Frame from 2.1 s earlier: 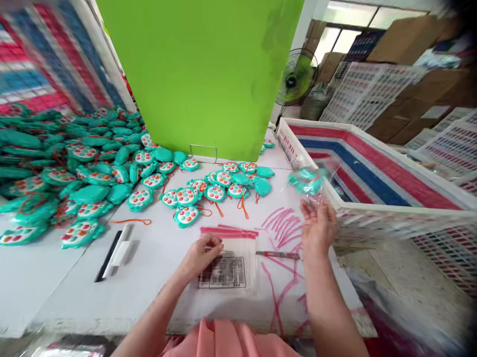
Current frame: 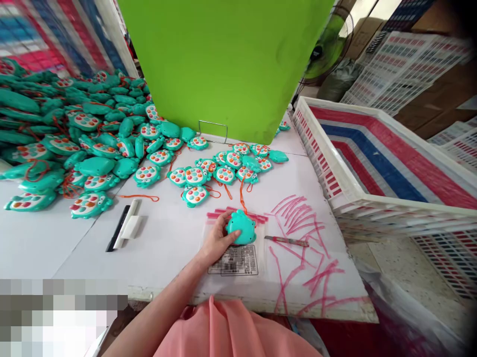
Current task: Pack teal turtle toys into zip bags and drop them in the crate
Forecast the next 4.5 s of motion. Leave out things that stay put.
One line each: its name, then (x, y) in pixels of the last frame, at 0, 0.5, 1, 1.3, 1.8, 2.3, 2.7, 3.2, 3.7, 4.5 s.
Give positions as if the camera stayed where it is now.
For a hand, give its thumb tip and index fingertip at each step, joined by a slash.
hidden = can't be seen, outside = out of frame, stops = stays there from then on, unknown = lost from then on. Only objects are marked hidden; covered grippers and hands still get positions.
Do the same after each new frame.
slim craft knife: (286, 240) (286, 240) (286, 240) (286, 240) (286, 240) (283, 240) (282, 227) (265, 225) (265, 221) (281, 224)

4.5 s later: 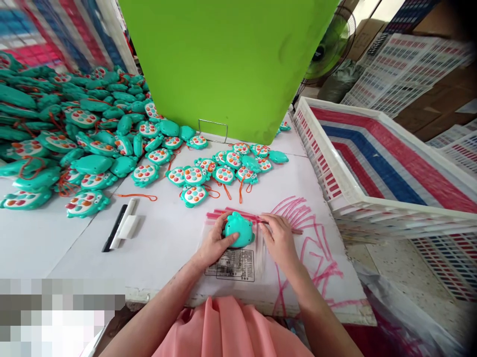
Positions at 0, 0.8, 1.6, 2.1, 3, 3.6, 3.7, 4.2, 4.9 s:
teal turtle toy: (239, 230) (270, 219) (245, 238) (245, 238) (241, 266) (240, 261) (239, 261) (238, 260) (243, 258)
left hand: (238, 234)/(232, 214) (238, 239)/(237, 235) (244, 242)/(244, 241) (245, 240)/(244, 241) (222, 228)/(222, 230) (223, 228)/(221, 231) (222, 227)/(220, 230) (228, 231)/(225, 232) (234, 231)/(239, 229)
right hand: (260, 226)/(256, 218) (274, 226)/(279, 211) (248, 224)/(240, 222) (287, 242)/(283, 245) (240, 231)/(230, 225) (248, 234)/(242, 242) (251, 236)/(242, 242) (254, 234)/(238, 230) (258, 217)/(260, 211)

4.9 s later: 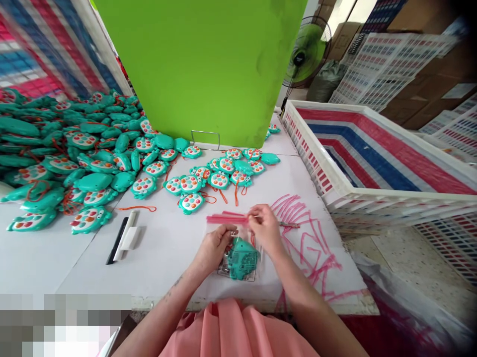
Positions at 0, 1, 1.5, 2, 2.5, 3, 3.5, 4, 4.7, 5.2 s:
teal turtle toy: (241, 258) (238, 253) (240, 251) (346, 135) hidden hidden hidden hidden hidden hidden
clear printed plastic bag: (236, 256) (234, 251) (235, 251) (349, 134) hidden hidden hidden hidden hidden hidden
teal turtle toy: (240, 178) (240, 178) (240, 178) (240, 178) (240, 179) (239, 206) (254, 202) (237, 212) (233, 231) (236, 260)
left hand: (231, 232)/(236, 230) (223, 231)/(224, 231) (217, 231)/(217, 242) (230, 244)/(230, 238) (236, 247)/(236, 232) (237, 243)/(235, 236) (236, 238)/(233, 234) (234, 238)/(237, 238) (237, 234)/(234, 234) (234, 232)/(233, 234)
right hand: (253, 217)/(254, 211) (250, 231)/(248, 231) (256, 227)/(253, 226) (312, 180)/(321, 170) (235, 194)/(234, 179) (236, 217)/(238, 203) (257, 210)/(257, 198) (242, 215)/(242, 205) (245, 219)/(240, 215) (247, 224)/(240, 217)

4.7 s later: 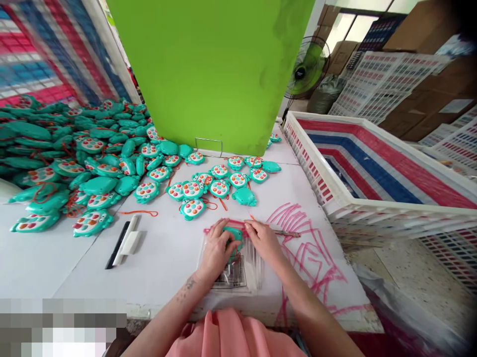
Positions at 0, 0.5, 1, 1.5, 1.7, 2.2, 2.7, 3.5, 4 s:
teal turtle toy: (233, 239) (235, 269) (236, 260) (241, 264) (243, 263) (243, 260) (238, 255) (269, 215) (356, 190)
clear printed plastic bag: (232, 263) (232, 265) (232, 258) (235, 261) (237, 261) (238, 259) (235, 254) (265, 213) (356, 188)
left hand: (237, 241)/(233, 242) (234, 240)/(233, 241) (225, 236)/(225, 238) (234, 240)/(240, 235) (231, 237)/(234, 234) (231, 239)/(229, 241) (224, 236)/(226, 235) (222, 234)/(223, 245) (229, 242)/(226, 252)
right hand: (245, 226)/(240, 222) (247, 232)/(240, 224) (251, 229)/(247, 218) (242, 227)/(235, 218) (286, 219)/(289, 214) (327, 226)/(332, 216) (254, 236)/(251, 232) (290, 212)/(289, 214) (252, 192)/(256, 184)

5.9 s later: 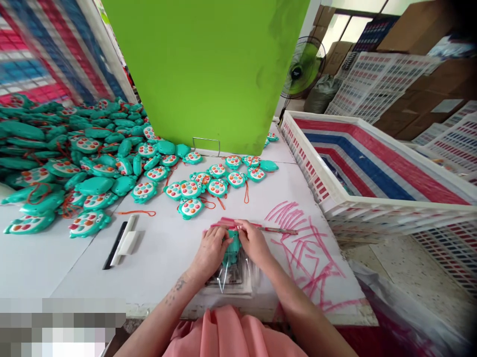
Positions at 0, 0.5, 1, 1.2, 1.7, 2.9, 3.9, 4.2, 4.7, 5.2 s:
teal turtle toy: (232, 247) (229, 257) (233, 261) (232, 261) (236, 255) (238, 253) (365, 145) hidden hidden hidden
clear printed plastic bag: (230, 263) (229, 256) (229, 258) (228, 259) (236, 254) (236, 253) (365, 143) hidden hidden hidden
teal turtle toy: (256, 174) (256, 174) (256, 174) (256, 174) (256, 174) (256, 174) (256, 174) (253, 173) (257, 193) (257, 193)
teal turtle toy: (251, 161) (251, 161) (251, 161) (251, 161) (251, 161) (251, 161) (251, 161) (251, 161) (250, 163) (243, 178)
left hand: (230, 239)/(228, 240) (218, 231)/(211, 221) (225, 233)/(229, 230) (225, 235)/(232, 230) (222, 233)/(224, 232) (221, 233)/(224, 231) (222, 231)/(225, 240) (222, 232)/(225, 242) stops
right hand: (240, 229)/(235, 221) (248, 226)/(242, 219) (232, 230)/(222, 216) (229, 229)/(217, 216) (298, 206)/(306, 204) (255, 231)/(252, 229) (294, 189)/(299, 176) (245, 179)/(244, 170) (231, 167)/(236, 159) (259, 167)/(259, 156)

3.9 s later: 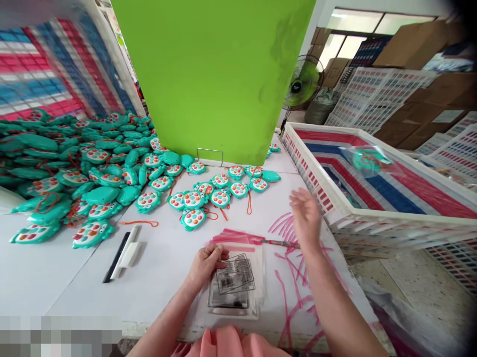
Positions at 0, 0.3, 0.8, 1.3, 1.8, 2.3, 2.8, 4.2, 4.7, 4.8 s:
teal turtle toy: (271, 177) (271, 177) (271, 177) (272, 176) (286, 184) (289, 191) (283, 193) (247, 267) (264, 250) (264, 248)
teal turtle toy: (259, 184) (256, 184) (260, 204) stops
teal turtle toy: (253, 172) (253, 172) (253, 174) (246, 189) stops
left hand: (225, 244)/(228, 253) (225, 245)/(228, 255) (225, 246)/(229, 257) (224, 246)/(228, 258) (224, 247)/(227, 258) (224, 247)/(227, 259) (224, 248)/(227, 258) (231, 259)/(235, 256) (233, 253)/(231, 249) (234, 252)/(231, 247)
right hand: (297, 202)/(303, 189) (247, 190)/(247, 181) (234, 178)/(239, 170) (261, 178)/(261, 167) (285, 189)/(285, 179) (293, 183)/(291, 181) (288, 186)/(284, 188) (247, 267)/(239, 247) (263, 260)/(260, 241) (264, 256)/(263, 239)

